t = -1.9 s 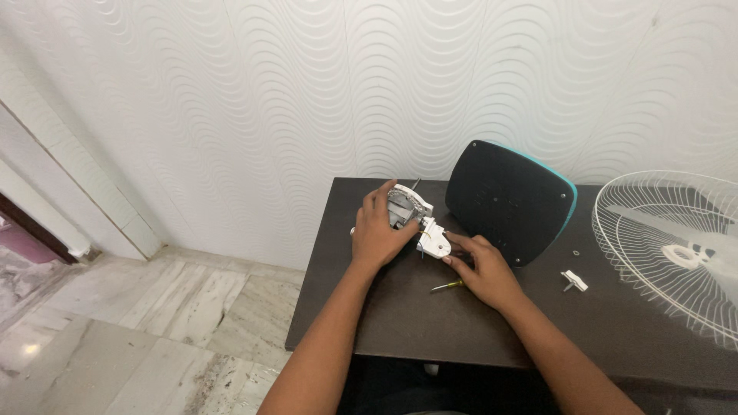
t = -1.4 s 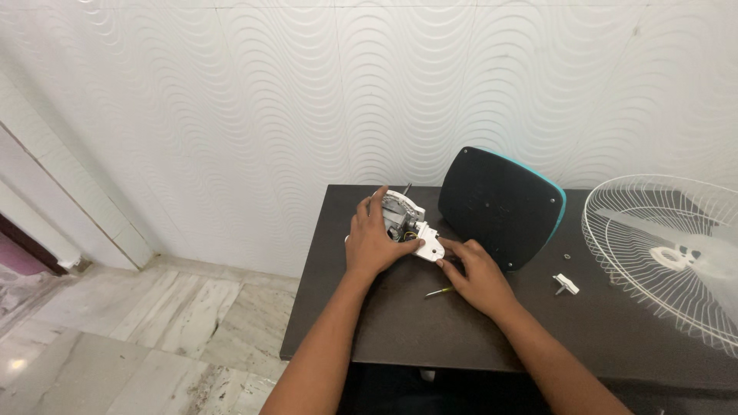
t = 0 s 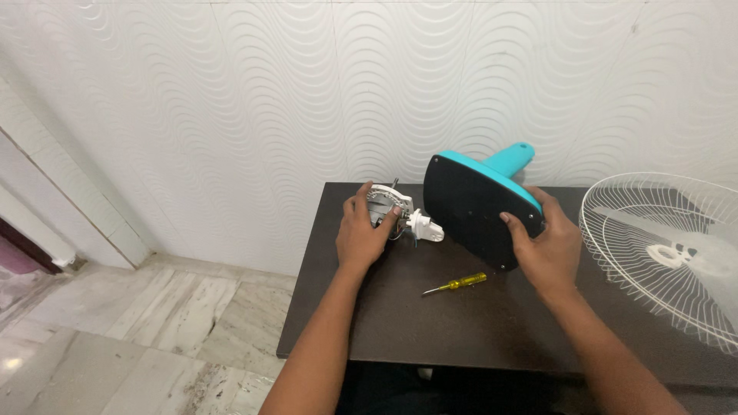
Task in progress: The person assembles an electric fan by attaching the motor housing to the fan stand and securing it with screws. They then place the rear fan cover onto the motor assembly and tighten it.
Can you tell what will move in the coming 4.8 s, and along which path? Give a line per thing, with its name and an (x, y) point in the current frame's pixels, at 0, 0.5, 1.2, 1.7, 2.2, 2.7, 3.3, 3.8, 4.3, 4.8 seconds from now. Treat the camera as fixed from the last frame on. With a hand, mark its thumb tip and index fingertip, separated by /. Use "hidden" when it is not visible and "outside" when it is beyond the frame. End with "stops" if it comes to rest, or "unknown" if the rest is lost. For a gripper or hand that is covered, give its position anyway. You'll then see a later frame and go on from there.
turquoise fan stand with black underside: (487, 205) (488, 214) (499, 228) (498, 230) (491, 227) stops
yellow screwdriver: (458, 282) (458, 282) (458, 282) (458, 282) (458, 282) (577, 257) (666, 238) (661, 263) (654, 294) (654, 294)
right hand: (502, 213)/(525, 188) (523, 279)/(526, 262) (540, 306)/(528, 279) (546, 311)/(519, 279) (522, 292)/(491, 265) (431, 270)/(432, 266) (676, 250)/(669, 236) (667, 268)/(670, 263) (435, 258)/(435, 234) (428, 267)/(421, 244)

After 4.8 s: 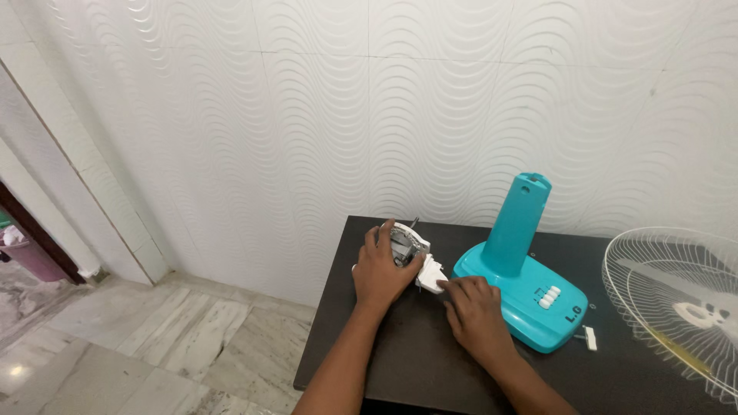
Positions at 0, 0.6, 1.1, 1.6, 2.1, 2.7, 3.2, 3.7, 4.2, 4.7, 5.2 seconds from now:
metal fan motor with white bracket: (406, 250) (415, 258) (406, 256) (409, 255) (400, 247) (390, 246) (385, 246) (388, 249) stops
turquoise fan stand with black underside: (511, 271) (511, 271) (510, 268) (510, 261) (509, 257) (537, 252) (531, 252) (539, 262) (539, 265) (550, 266) (549, 269)
left hand: (422, 258)/(389, 220) (447, 306)/(427, 230) (447, 310)/(453, 259) (426, 298)/(443, 256) (419, 285)/(426, 248) (409, 280)/(415, 243) (409, 281)/(412, 243) (419, 281)/(418, 247) (420, 298)/(424, 261) (435, 286)/(424, 255) (421, 297)/(422, 260)
right hand: (447, 306)/(441, 283) (457, 309)/(442, 288) (508, 228)/(562, 204) (506, 220)/(520, 204) (475, 212)/(504, 200) (459, 241)/(457, 205) (475, 284)/(450, 244) (478, 291)/(452, 252) (478, 299)/(451, 263) (483, 296)/(458, 255) (485, 298)/(459, 265)

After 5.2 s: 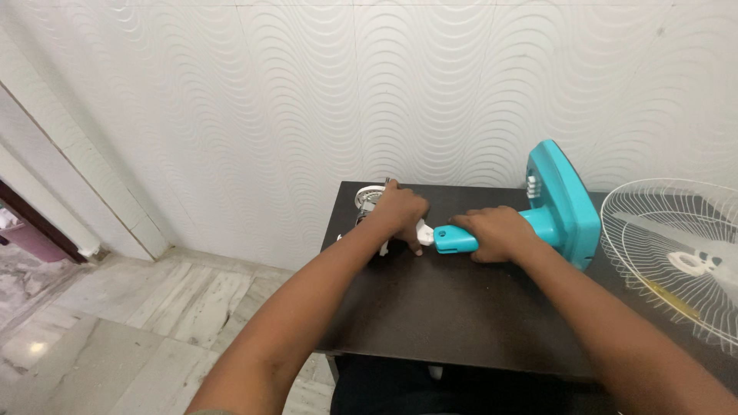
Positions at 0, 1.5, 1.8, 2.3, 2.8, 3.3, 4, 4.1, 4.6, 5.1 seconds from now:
turquoise fan stand with black underside: (542, 221) (540, 218) (540, 219) (536, 217) (531, 213) stops
small metal screw: hidden hidden hidden hidden hidden hidden (606, 284) (600, 289) (639, 231) (616, 228)
left hand: (415, 258)/(415, 221) (429, 252)/(434, 211) (429, 248)/(436, 214) (432, 257)/(433, 220) (432, 253)/(431, 223) stops
right hand: (478, 254)/(452, 223) (474, 233)/(446, 209) (474, 236)/(447, 210) (472, 242)/(446, 213) (503, 242)/(493, 214) (605, 317)/(624, 293) (601, 299)/(617, 302) (602, 300)/(617, 301) (637, 241)/(628, 235) (553, 232)/(606, 231)

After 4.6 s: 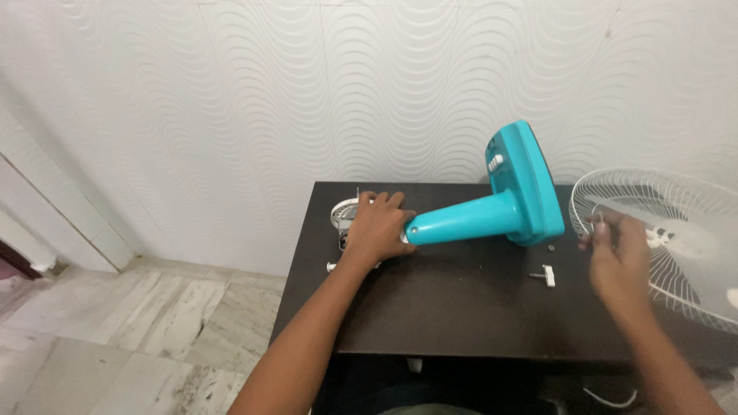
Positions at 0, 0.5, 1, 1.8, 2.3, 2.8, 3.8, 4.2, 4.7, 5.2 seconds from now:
small metal screw: (600, 216) (580, 213) (571, 225) (576, 229) (571, 232) (565, 235) (544, 249) hidden hidden hidden
left hand: (411, 249)/(411, 219) (413, 246)/(411, 216) (412, 253)/(406, 213) (402, 245)/(408, 209) (399, 245)/(403, 198) (396, 250)/(402, 207) (401, 254)/(405, 209) (399, 257)/(408, 211) (386, 248)/(394, 211) (390, 254)/(397, 214)
right hand: (599, 224)/(591, 219) (523, 221)/(571, 217) (524, 231)/(565, 225) (531, 237)/(571, 231) (522, 240)/(564, 229) (517, 244)/(559, 235) (504, 250)/(543, 245) (422, 253)/(426, 210) (418, 250)/(430, 220) (421, 251)/(430, 220)

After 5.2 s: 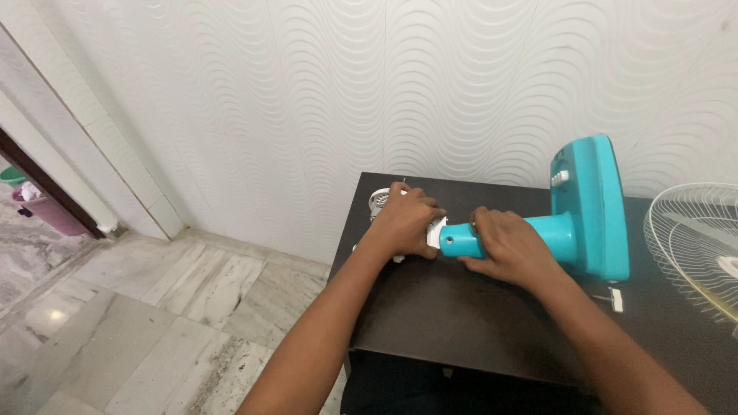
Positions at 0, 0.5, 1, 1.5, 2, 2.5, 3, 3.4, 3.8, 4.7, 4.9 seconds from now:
yellow screwdriver: (714, 300) (714, 300) (714, 300) (714, 300) (714, 300) (714, 300) (714, 300) (714, 300) (710, 301) (705, 302) (732, 249)
small metal screw: hidden hidden (473, 216) (449, 234) (443, 239) (447, 237) (452, 235) stops
right hand: (463, 259)/(477, 228) (464, 263)/(478, 225) (477, 222)/(486, 225) (455, 236)/(458, 228) (459, 247)/(446, 240) (450, 256)/(460, 249) (455, 256)/(454, 240) (522, 295)/(529, 289) (637, 288)/(643, 277) (710, 306)/(720, 312) (722, 261)/(734, 266)

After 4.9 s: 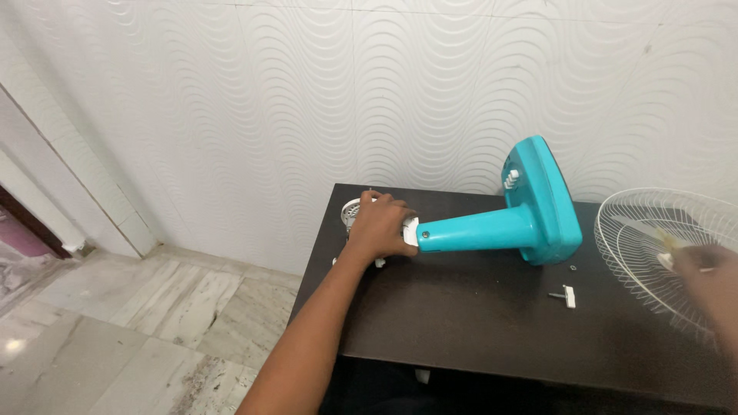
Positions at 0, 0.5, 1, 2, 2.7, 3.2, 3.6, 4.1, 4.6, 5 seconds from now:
yellow screwdriver: (670, 243) (476, 227) (441, 219) (433, 222) (442, 218) (445, 223) (526, 263) (607, 311) hidden hidden
right hand: (664, 255)/(675, 259) (484, 229)/(486, 213) (446, 217)/(448, 203) (434, 199)/(449, 200) (449, 206)/(459, 200) (449, 210)/(472, 216) (562, 269)/(566, 286) (617, 342)/(630, 335) (567, 279)/(582, 269) (560, 271)/(578, 271)

